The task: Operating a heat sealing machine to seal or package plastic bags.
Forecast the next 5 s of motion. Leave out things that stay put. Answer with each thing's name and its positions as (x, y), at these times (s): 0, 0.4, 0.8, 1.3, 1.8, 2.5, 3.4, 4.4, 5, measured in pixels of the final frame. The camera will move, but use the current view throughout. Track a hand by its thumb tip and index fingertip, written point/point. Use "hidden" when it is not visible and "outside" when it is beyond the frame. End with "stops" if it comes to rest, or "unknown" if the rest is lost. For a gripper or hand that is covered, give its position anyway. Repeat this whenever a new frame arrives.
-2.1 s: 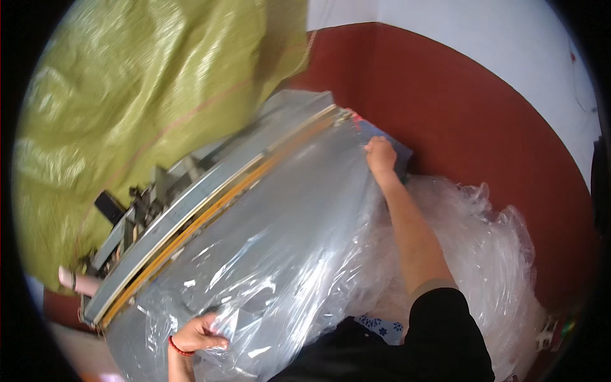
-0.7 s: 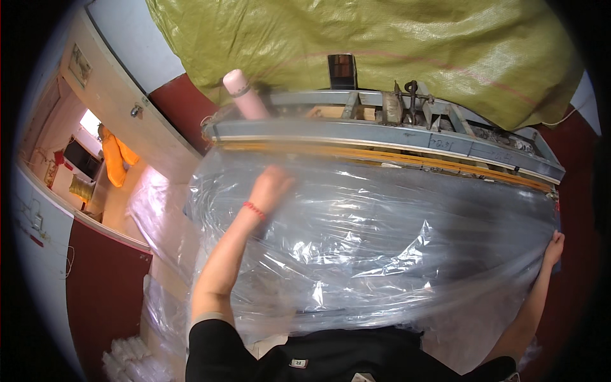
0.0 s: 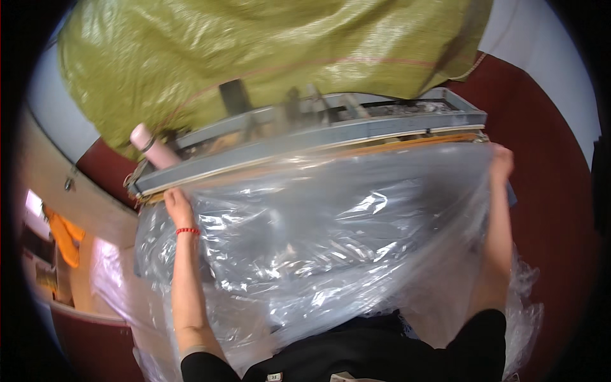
large clear plastic sheet: (329, 239) (318, 233) (320, 232) (282, 259) (302, 273) (315, 266) (330, 261) (327, 234) (345, 264)
left hand: (176, 188)/(180, 190) (172, 190)/(174, 195) (164, 194)/(168, 196) (143, 234)/(140, 235) (213, 273)/(197, 251) (231, 256)/(220, 229) (214, 206)/(207, 203) (160, 198)/(163, 198) (177, 282)/(173, 278)
right hand: (498, 147)/(498, 148) (457, 135)/(458, 139) (468, 138)/(472, 140) (341, 159)/(344, 147) (470, 178)/(475, 181) (495, 191)/(501, 197) (508, 192)/(509, 197) (464, 139)/(465, 140) (509, 208)/(508, 214)

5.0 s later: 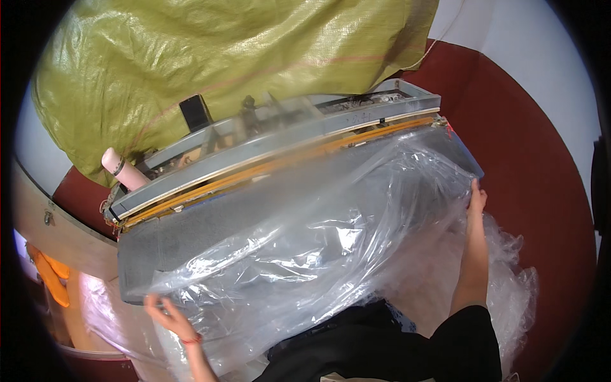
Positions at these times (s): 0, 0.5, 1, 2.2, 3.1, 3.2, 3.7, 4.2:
large clear plastic sheet: (320, 258) (306, 277) (252, 277) (272, 284) (313, 283) (322, 292) (237, 295) (270, 269)
left hand: (163, 301)/(158, 298) (275, 311)/(279, 306) (121, 292)/(115, 282) (238, 208)/(234, 204) (253, 354)/(258, 356) (230, 360)/(232, 356) (58, 252)/(51, 248) (124, 256)/(117, 249)
right hand: (476, 182)/(477, 188) (413, 108)/(407, 106) (254, 170)/(263, 173) (247, 199)/(250, 202) (434, 146)/(432, 143) (492, 166)/(492, 164) (484, 155)/(484, 161) (462, 148)/(464, 148)

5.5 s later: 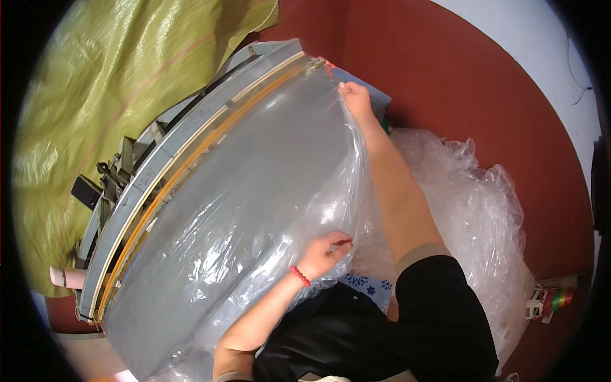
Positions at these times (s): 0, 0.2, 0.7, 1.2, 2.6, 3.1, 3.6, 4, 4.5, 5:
large clear plastic sheet: (263, 244) (260, 247) (260, 245) (252, 247) (209, 314) (221, 281) (219, 287) (222, 282) (213, 259) (207, 250)
left hand: (349, 253)/(348, 240) (333, 245)/(311, 218) (302, 353)/(310, 343) (197, 332)/(234, 325) outside (161, 329)/(140, 311) (139, 305)/(133, 302) (134, 297)/(132, 300) (107, 307)/(112, 310) (107, 307)/(108, 309)
right hand: (339, 84)/(339, 91) (339, 85)/(339, 91) (341, 83)/(341, 92) (343, 83)/(339, 94) (352, 80)/(353, 86) (351, 78)/(353, 85) (374, 72)/(370, 76) (393, 69)/(388, 68) (286, 80)/(288, 83) (295, 73)/(299, 74)

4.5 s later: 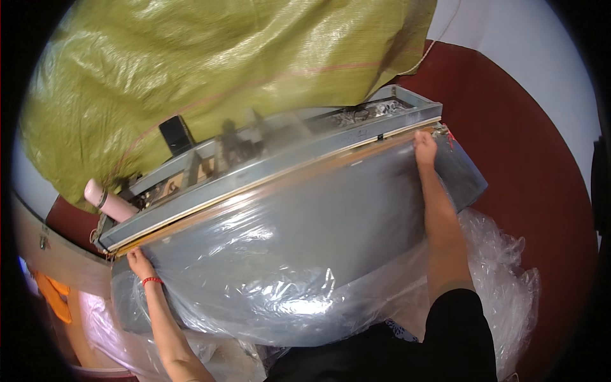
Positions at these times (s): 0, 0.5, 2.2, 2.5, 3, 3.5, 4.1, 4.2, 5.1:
large clear plastic sheet: (296, 263) (297, 253) (318, 321) (291, 327) (308, 285) (332, 261) (359, 264) (364, 279) (265, 318)
left hand: (135, 246)/(139, 251) (134, 245)/(134, 248) (232, 365)/(234, 365) (125, 336)/(127, 335) (133, 271)/(122, 268) (181, 240)/(181, 235) (413, 307)/(427, 299) (345, 358)/(377, 352) (72, 282)/(69, 277)
right hand: (417, 134)/(417, 137) (426, 132)/(429, 134) (510, 176)/(510, 181) (483, 162)/(483, 164) (485, 170)/(487, 171) (471, 165)/(476, 169) (466, 163)/(470, 167) (468, 163)/(471, 165) (473, 163)/(476, 165)

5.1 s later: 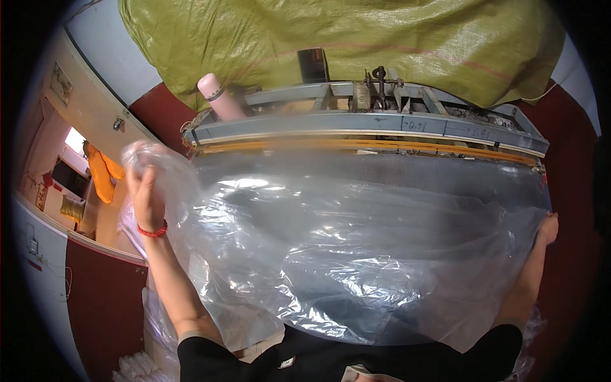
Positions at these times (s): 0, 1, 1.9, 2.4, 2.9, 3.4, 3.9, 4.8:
large clear plastic sheet: (339, 258) (354, 247) (390, 238) (393, 215) (380, 217) (329, 238) (358, 263) (369, 243)
left hand: (145, 154)/(143, 150) (268, 200)/(266, 181) (242, 150)/(244, 153) (226, 147)/(226, 153) (222, 153)/(221, 154) (188, 195)/(185, 191) (286, 301)/(289, 297) (164, 164)/(156, 160)
right hand: (551, 213)/(552, 217) (550, 213)/(552, 216) (566, 207)/(564, 212) (526, 161)/(528, 164) (534, 163)/(535, 164) (309, 172)/(311, 156) (521, 193)/(523, 196) (549, 213)/(550, 213)

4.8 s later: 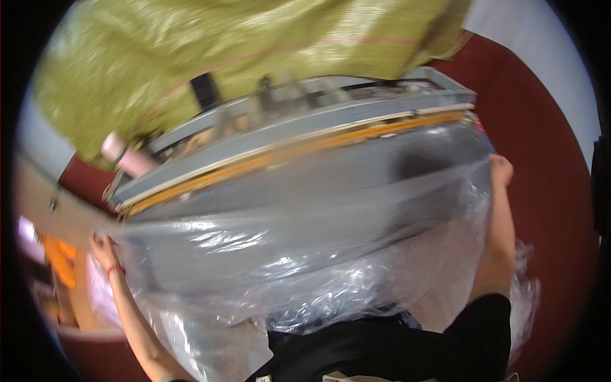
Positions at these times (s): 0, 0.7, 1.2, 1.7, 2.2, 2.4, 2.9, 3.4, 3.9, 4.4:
large clear plastic sheet: (305, 258) (352, 237) (349, 265) (304, 283) (302, 267) (304, 262) (305, 263) (302, 263) (308, 272) (311, 268)
left hand: (99, 239)/(92, 237) (353, 262)/(356, 235) (138, 293)/(130, 269) (125, 304)/(124, 271) (163, 266)/(152, 251) (183, 254)/(172, 238) (173, 241)/(160, 235) (180, 237)/(164, 217) (183, 249)/(170, 237) (177, 229)/(167, 219)
right hand: (490, 156)/(490, 155) (490, 159)/(494, 164) (491, 158)/(493, 161) (494, 160)/(498, 160) (493, 158)/(496, 158) (492, 157)/(495, 157) (503, 167)/(503, 170) (510, 170)/(510, 172) (517, 176)/(517, 179) (518, 182)/(516, 184)

